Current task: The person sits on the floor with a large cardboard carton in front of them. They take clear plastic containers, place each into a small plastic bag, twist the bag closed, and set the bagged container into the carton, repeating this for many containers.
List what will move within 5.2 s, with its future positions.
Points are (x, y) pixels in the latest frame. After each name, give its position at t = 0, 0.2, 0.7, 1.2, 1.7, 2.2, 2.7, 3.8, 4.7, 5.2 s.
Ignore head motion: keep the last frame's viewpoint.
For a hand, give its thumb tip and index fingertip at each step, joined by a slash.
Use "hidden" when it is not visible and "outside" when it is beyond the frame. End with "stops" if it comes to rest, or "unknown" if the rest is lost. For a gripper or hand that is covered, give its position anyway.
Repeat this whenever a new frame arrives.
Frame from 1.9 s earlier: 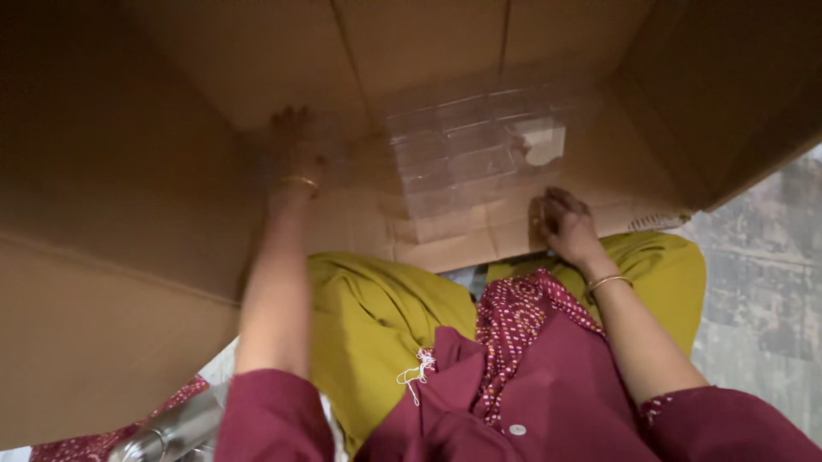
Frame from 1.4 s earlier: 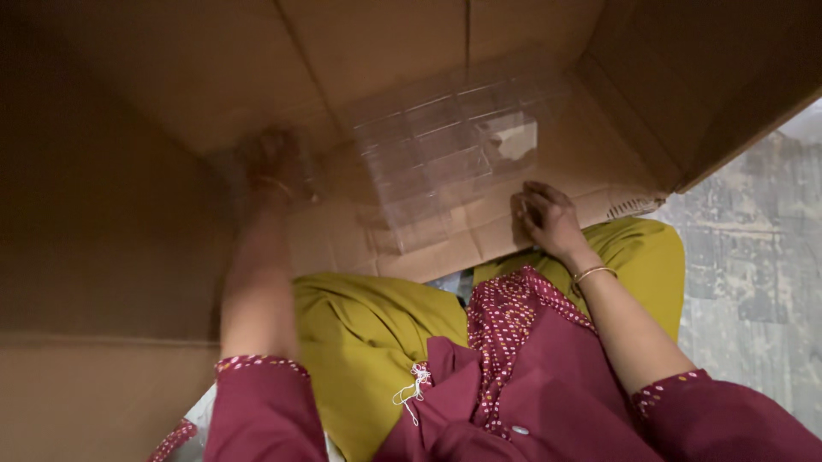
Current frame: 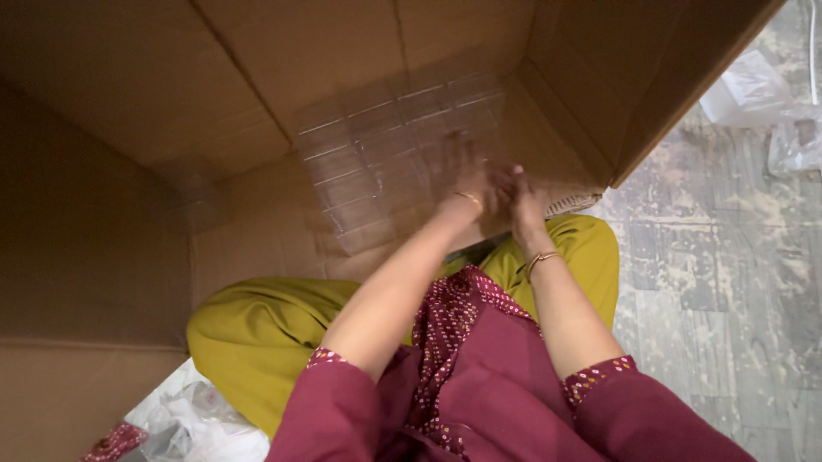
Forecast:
bundle of thin plastic bags: (205, 421) (205, 421) (205, 421) (205, 421) (205, 421) (205, 421) (205, 421) (205, 421) (205, 421) (214, 437)
clear plastic container: (186, 186) (186, 186) (174, 189) (218, 190) (260, 184) (365, 176) (516, 159) (538, 133) (506, 160) (506, 160)
clear plastic container: hidden hidden (169, 202) (189, 197) (230, 188) (302, 179) (285, 180) (479, 151) (411, 219) (411, 219)
left hand: (495, 187)/(470, 131) (467, 207)/(459, 141) (170, 192)/(133, 184) (197, 171)/(161, 162) (249, 175)/(226, 158) (345, 210)/(325, 157) (283, 193)/(271, 148) (525, 164)/(500, 113) (215, 374)/(181, 373) (190, 344)/(199, 341)
right hand: (517, 166)/(505, 161) (499, 170)/(497, 163) (473, 215)/(478, 178) (468, 221)/(473, 185) (478, 217)/(486, 185) (407, 240)/(445, 169) (519, 155)/(546, 128) (547, 148)/(545, 134) (695, 443)/(682, 425) unknown

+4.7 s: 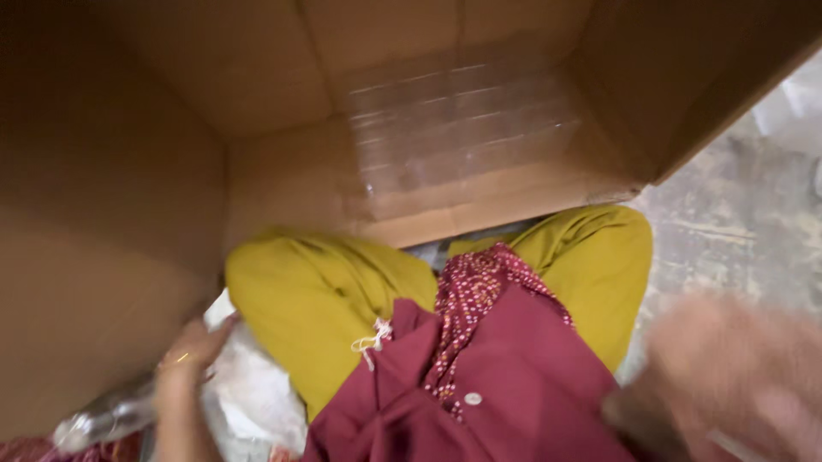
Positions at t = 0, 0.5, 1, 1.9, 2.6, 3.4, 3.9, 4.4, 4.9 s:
bundle of thin plastic bags: (254, 385) (233, 371) (289, 281) (330, 314) (421, 311) (424, 302) (441, 306) (422, 301) (442, 292)
small clear plastic bag: hidden hidden hidden hidden hidden hidden hidden (468, 263) (481, 251)
left hand: (234, 318)/(202, 313) (224, 276)/(232, 276) (254, 151)/(259, 129) (343, 262)/(330, 220) (390, 233)/(384, 211) (427, 222)/(434, 216) (433, 214)/(431, 208) (420, 195)/(420, 196) (432, 199)/(432, 177)

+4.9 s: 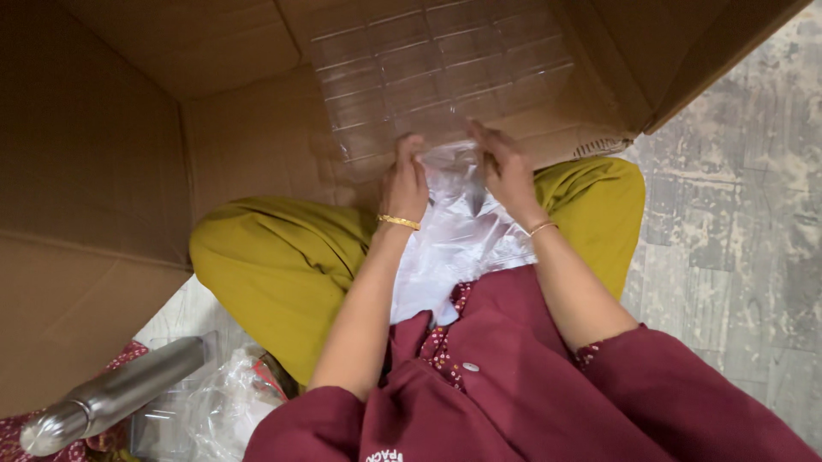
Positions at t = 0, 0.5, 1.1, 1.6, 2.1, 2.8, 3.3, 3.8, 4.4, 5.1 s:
bundle of thin plastic bags: (430, 257) (427, 260) (431, 263) (439, 254) (446, 265) (409, 277) (404, 227) (436, 249) (458, 225) (470, 230)
clear plastic container: (443, 144) (464, 155) (486, 187) (694, 214) hidden hidden hidden hidden hidden hidden
clear plastic container: (370, 167) (370, 167) (370, 167) (370, 167) (370, 167) (370, 167) (377, 156) (449, 187) (709, 184) hidden
small clear plastic bag: (469, 212) (485, 209) (493, 200) (693, 214) hidden hidden hidden hidden hidden hidden
small clear plastic bag: hidden hidden hidden (511, 261) (511, 272) (435, 264) (418, 187) (462, 193) (709, 185) hidden
left hand: (415, 158)/(413, 134) (427, 156)/(429, 139) (450, 138)/(452, 131) (453, 156)/(447, 126) (461, 172)/(474, 127) (382, 180)/(392, 192) (345, 161)/(333, 142) (401, 190)/(402, 184) (468, 141)/(465, 121) (487, 143)/(495, 128)
right hand: (490, 155)/(472, 120) (510, 153)/(498, 129) (501, 177)/(483, 166) (744, 216)/(749, 220) (527, 168)/(515, 140) (469, 169)/(458, 196) (417, 156)/(407, 128) (465, 175)/(464, 165) (773, 212)/(760, 193) (497, 173)/(497, 154)

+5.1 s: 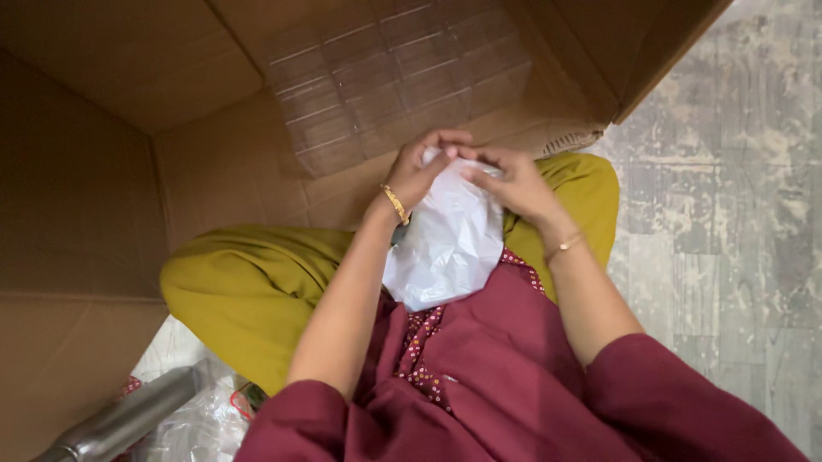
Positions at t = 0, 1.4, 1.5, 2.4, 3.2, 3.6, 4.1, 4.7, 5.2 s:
bundle of thin plastic bags: (446, 237) (424, 211) (423, 214) (439, 249) (458, 224) (442, 230) (426, 233) (434, 235) (429, 257)
clear plastic container: (439, 113) (439, 113) (439, 113) (439, 113) (439, 113) (439, 113) (439, 113) (462, 140) (459, 168)
clear plastic container: (498, 87) (506, 79) (512, 89) (478, 251) hidden hidden hidden hidden hidden
small clear plastic bag: hidden (542, 142) (543, 153) (478, 256) hidden hidden hidden hidden hidden
small clear plastic bag: hidden hidden hidden hidden hidden hidden (464, 211) (459, 184) (459, 184)
left hand: (452, 150)/(460, 133) (469, 106)/(473, 86) (476, 105)/(479, 86) (466, 144)/(468, 136) (457, 137)/(472, 149) (461, 159)/(465, 150) (411, 139)/(411, 145) (427, 140)/(428, 128) (418, 162)/(421, 142)
right hand: (467, 178)/(467, 159) (529, 74)/(525, 47) (544, 96)/(535, 64) (485, 187)/(463, 194) (569, 150)/(573, 126) (484, 166)/(481, 159) (526, 114)/(526, 119) (501, 132)/(492, 109) (496, 149)/(478, 139)

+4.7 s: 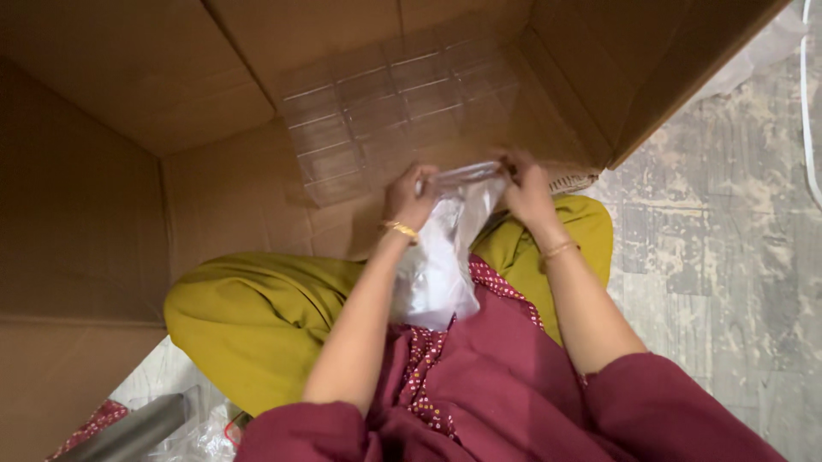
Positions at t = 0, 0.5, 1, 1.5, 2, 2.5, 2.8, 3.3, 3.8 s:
bundle of thin plastic bags: (434, 267) (428, 288) (461, 271) (458, 263) (441, 270) (410, 274) (417, 255) (422, 289) (432, 300)
clear plastic container: (465, 177) (460, 203) (645, 224) (698, 146) stops
clear plastic container: (389, 164) (389, 164) (389, 164) (389, 164) (389, 164) (389, 164) (395, 162) (440, 218) (445, 303)
small clear plastic bag: (460, 218) (460, 219) (655, 225) (698, 146) stops
small clear plastic bag: hidden hidden hidden hidden hidden (429, 235) (414, 203) (441, 237) (442, 295)
left hand: (430, 175)/(431, 163) (421, 195)/(424, 175) (482, 197)/(473, 168) (462, 184)/(470, 182) (452, 200)/(440, 200) (383, 187)/(377, 196) (366, 177)/(364, 152) (405, 203)/(405, 195) (466, 192)/(468, 189)
right hand: (501, 171)/(494, 149) (496, 186)/(479, 175) (699, 233)/(689, 226) (623, 166)/(622, 160) (471, 212)/(467, 202) (486, 162)/(484, 174) (431, 149)/(417, 123) (462, 208)/(461, 190) (472, 243)/(454, 247)

